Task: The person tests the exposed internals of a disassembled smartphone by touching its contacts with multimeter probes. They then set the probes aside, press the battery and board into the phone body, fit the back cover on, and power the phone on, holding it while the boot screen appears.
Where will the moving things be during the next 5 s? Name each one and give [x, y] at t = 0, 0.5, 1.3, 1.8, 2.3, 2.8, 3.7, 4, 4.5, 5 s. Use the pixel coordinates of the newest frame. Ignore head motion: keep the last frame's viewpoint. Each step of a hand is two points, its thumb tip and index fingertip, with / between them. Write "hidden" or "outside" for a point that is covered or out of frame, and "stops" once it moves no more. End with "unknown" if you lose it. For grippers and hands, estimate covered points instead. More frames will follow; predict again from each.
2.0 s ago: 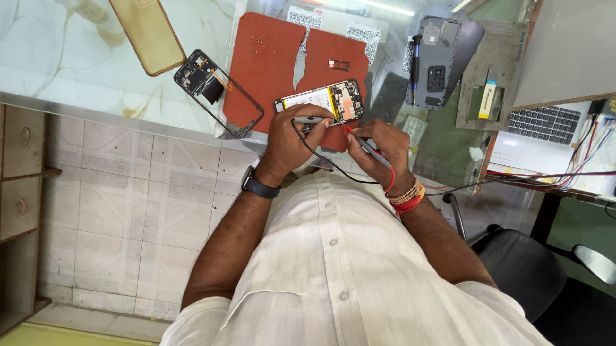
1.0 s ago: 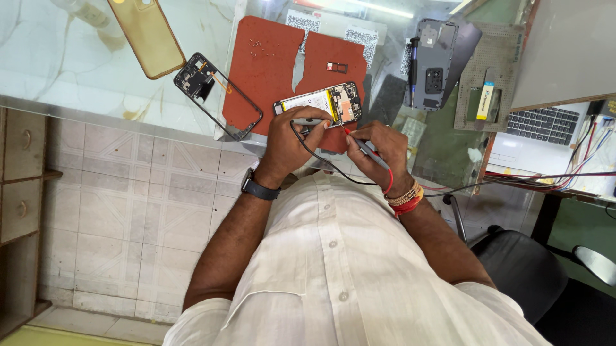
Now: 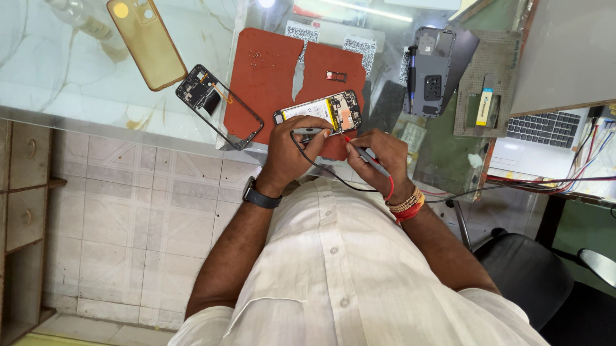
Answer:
grey multimeter probe with red tip and lead: [367, 157] [371, 163] [384, 161] [380, 163] [379, 164] [367, 158] stops
right hand: [348, 147]/[355, 144] [347, 150]/[352, 146] [366, 155]/[375, 151] [364, 154]/[372, 151] [359, 156]/[363, 149] [349, 147]/[354, 145] stops

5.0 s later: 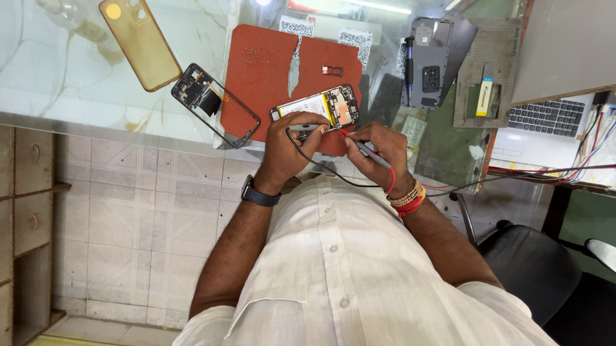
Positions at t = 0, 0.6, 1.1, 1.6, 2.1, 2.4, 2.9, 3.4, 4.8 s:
grey multimeter probe with red tip and lead: [367, 151] [366, 151] [366, 151] [367, 152] [367, 152] [367, 151] [367, 152] [366, 152] [380, 155]
right hand: [346, 141]/[352, 139] [347, 141]/[353, 138] [347, 140]/[353, 139] [347, 141]/[353, 140] [347, 142]/[353, 139] [347, 142]/[352, 139] [347, 143]/[352, 140] [346, 142]/[352, 139] [362, 145]/[370, 145]

